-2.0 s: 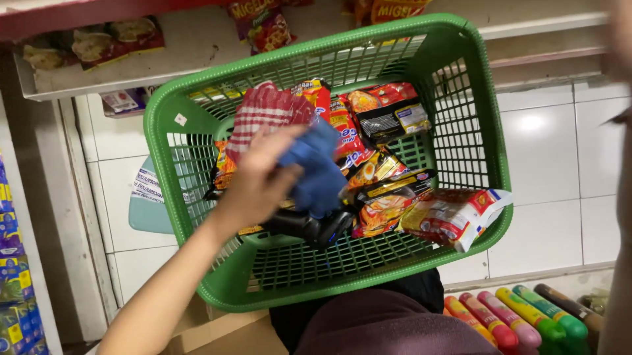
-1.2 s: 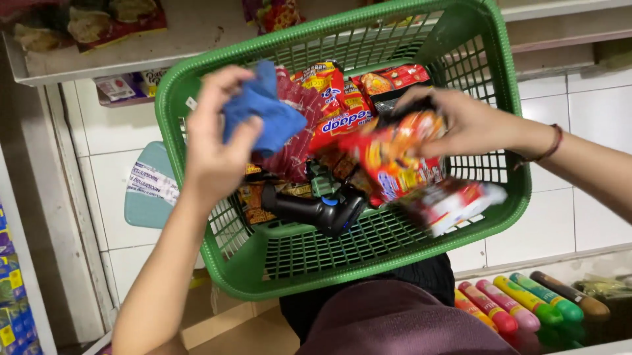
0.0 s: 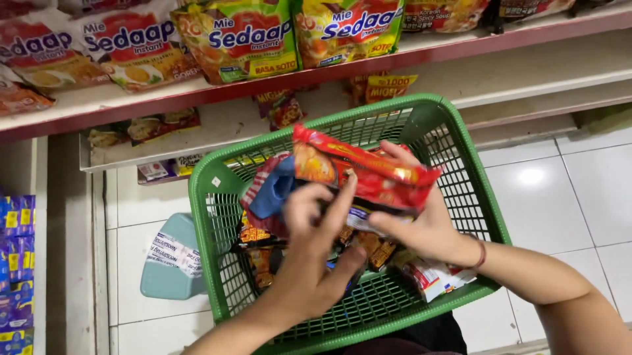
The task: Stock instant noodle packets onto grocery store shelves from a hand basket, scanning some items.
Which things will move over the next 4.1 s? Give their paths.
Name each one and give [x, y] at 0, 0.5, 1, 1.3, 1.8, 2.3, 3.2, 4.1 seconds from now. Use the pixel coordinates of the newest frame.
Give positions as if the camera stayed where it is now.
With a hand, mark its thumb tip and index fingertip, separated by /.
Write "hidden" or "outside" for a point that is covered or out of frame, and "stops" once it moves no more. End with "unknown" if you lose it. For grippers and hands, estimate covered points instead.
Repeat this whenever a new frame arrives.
black barcode scanner: [341, 273] [341, 273] [341, 273] [341, 273] [341, 273] [341, 273] [304, 298] [302, 312]
red and black Sedaap noodle packet: [363, 177] [338, 194] [334, 189] [331, 184] [304, 188] [302, 186] [308, 182] [305, 181]
left hand: [365, 250]/[340, 174] [274, 170]/[281, 167] [273, 174]/[277, 187] [261, 166]/[280, 171] [241, 159]/[246, 172] [297, 213]/[294, 209] [314, 333]/[301, 304] [320, 354]/[293, 324]
right hand: [369, 226]/[386, 148] [394, 161]/[370, 176] [393, 147]/[373, 172] [388, 139]/[368, 159] [358, 205]/[340, 166] [347, 208]/[334, 177] [350, 228]/[338, 187] [349, 221]/[339, 179]

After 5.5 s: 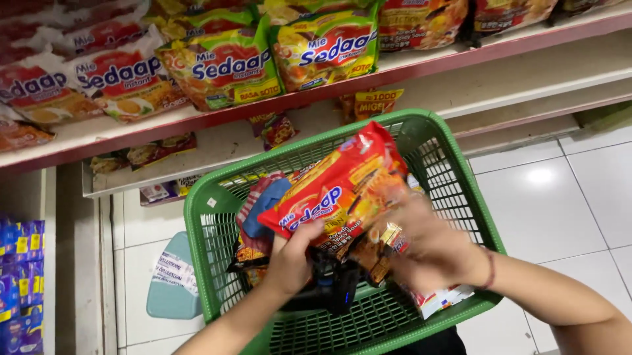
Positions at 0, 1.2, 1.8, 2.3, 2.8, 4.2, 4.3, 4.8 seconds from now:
red and black Sedaap noodle packet: [338, 192] [451, 18] [452, 27] [446, 31] hidden [413, 42] stops
red and black Sedaap noodle packet: [382, 174] [382, 174] [382, 174] [382, 174] [382, 174] [372, 195] [358, 200] [289, 180]
left hand: [319, 225]/[320, 201] [410, 44]/outside [399, 54]/[418, 10] [404, 28]/outside [409, 67]/[427, 39] [356, 216]/[329, 134] [344, 233]/[323, 159] [283, 210]/[265, 174]
right hand: [391, 260]/[397, 257] [448, 38]/[473, 2] [440, 51]/outside [434, 53]/[475, 4] [464, 33]/[470, 35] [404, 197]/[388, 177] [393, 193]/[377, 174] [390, 152]/[387, 157]

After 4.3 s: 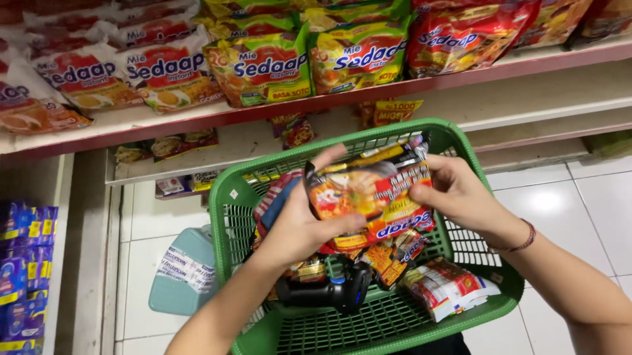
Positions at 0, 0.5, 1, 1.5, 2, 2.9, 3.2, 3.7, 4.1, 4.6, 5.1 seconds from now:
blue cloth: [279, 202] [279, 202] [279, 202] [274, 168] [344, 191] [325, 212] [374, 178] [313, 208] [328, 201] [339, 229] [373, 184]
red and black Sedaap noodle packet: [373, 197] [304, 174] [405, 154] [386, 182] [415, 209] [433, 164] [377, 192] [415, 151] [387, 194] [412, 180] [413, 210]
left hand: [362, 225]/[345, 153] [303, 200]/[287, 164] [362, 223]/[364, 195] [286, 179]/[276, 150] [364, 222]/[381, 210] [350, 240]/[350, 228] [408, 216]/[411, 173] [316, 221]/[319, 192] [349, 233]/[322, 197] [357, 267]/[380, 252] [386, 216]/[392, 181]
right hand: [409, 193]/[393, 174] [409, 152]/[406, 157] [422, 149]/[395, 138] [418, 163]/[401, 158] [416, 195]/[401, 199] [502, 153]/[450, 132] [406, 187]/[382, 169] [514, 131]/[474, 97] [443, 146]/[397, 137] [440, 168]/[404, 159] [436, 201]/[397, 189]

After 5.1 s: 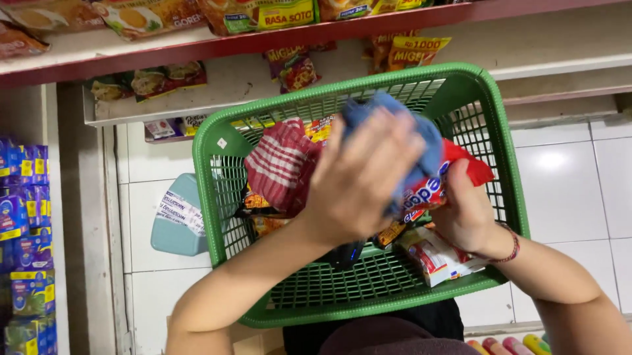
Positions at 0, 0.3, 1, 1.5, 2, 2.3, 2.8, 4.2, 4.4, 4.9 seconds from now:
blue cloth: [395, 146] [405, 155] [371, 219] stops
red striped cloth: [282, 165] [282, 165] [279, 159] [359, 176] [391, 157] [360, 193] [387, 241] [283, 178] stops
black barcode scanner: [344, 255] [344, 255] [344, 255] [344, 255] [344, 255] hidden hidden [331, 238] [321, 244] [343, 289]
red and black Sedaap noodle packet: [434, 177] [446, 153] [492, 109] [419, 133] [463, 149] [489, 148] [432, 128] [394, 137] [364, 160] [384, 164]
left hand: [406, 184]/[419, 143] [427, 204]/[452, 170] [323, 182]/[303, 131] [405, 243]/[407, 184] [425, 198]/[443, 156] [403, 234]/[403, 195] [371, 315]/[362, 267] [324, 257]/[335, 237] [319, 251]/[330, 232] [316, 320]/[318, 264]
right hand: [463, 169]/[417, 152] [491, 134]/[419, 126] [572, 91]/[518, 67] [454, 139]/[393, 141] [483, 148]/[421, 143] [593, 151]/[512, 83] [569, 142]/[425, 104] [430, 123]/[403, 107] [393, 162]/[385, 128] [399, 176]/[386, 139]

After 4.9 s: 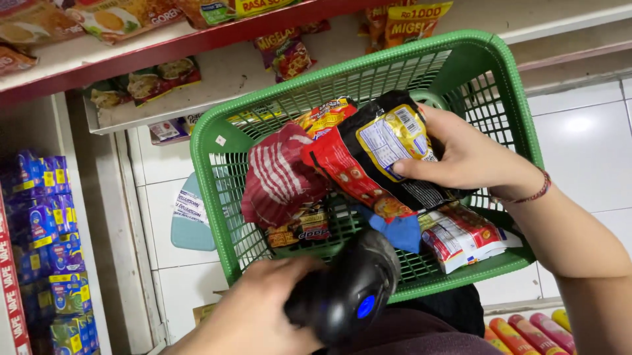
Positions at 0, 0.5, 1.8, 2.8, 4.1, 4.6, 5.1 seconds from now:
blue cloth: [397, 231] [397, 231] [397, 231] [397, 231] [397, 231] [397, 231] [385, 199]
black barcode scanner: [348, 291] [328, 283] [337, 239] [344, 244] stops
red and black Sedaap noodle packet: [380, 158] [378, 163] [497, 101] outside hidden hidden hidden
left hand: [321, 325]/[320, 268] [315, 313]/[305, 262] [333, 243]/[331, 234] outside outside [430, 67]/[453, 33] [372, 188]/[371, 183]
right hand: [397, 169]/[381, 131] [393, 176]/[376, 142] [463, 89]/[391, 123] outside unknown

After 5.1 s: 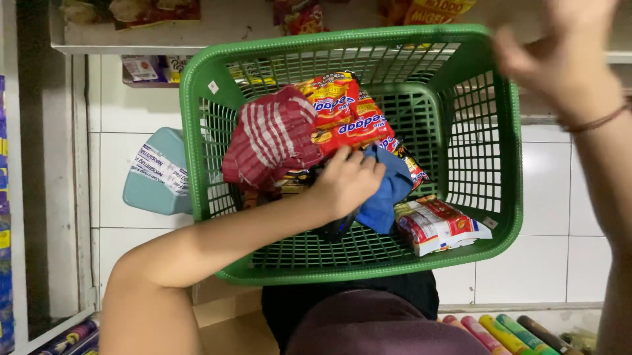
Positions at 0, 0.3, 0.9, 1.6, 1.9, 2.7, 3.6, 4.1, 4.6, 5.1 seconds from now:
blue cloth: [383, 187] [403, 210] [388, 189] stops
red and black Sedaap noodle packet: [329, 97] [329, 97] [348, 91] [394, 127] [460, 116] outside outside outside hidden hidden
red and black Sedaap noodle packet: [357, 126] [357, 126] [357, 126] [357, 126] [357, 126] [357, 126] [357, 126] [357, 126] [357, 126] [387, 93]
left hand: [365, 176]/[366, 171] [381, 215]/[389, 202] [335, 110]/[322, 89] [360, 156]/[377, 74] [441, 158]/[461, 19] outside outside outside [441, 68]/[473, 34] [360, 135]/[380, 68]
right hand: [498, 27]/outside [358, 116]/[330, 101] [375, 77]/[372, 69] [418, 156]/[412, 112] [473, 148]/[471, 88] outside outside outside [616, 53]/[631, 28] [403, 77]/[400, 50]

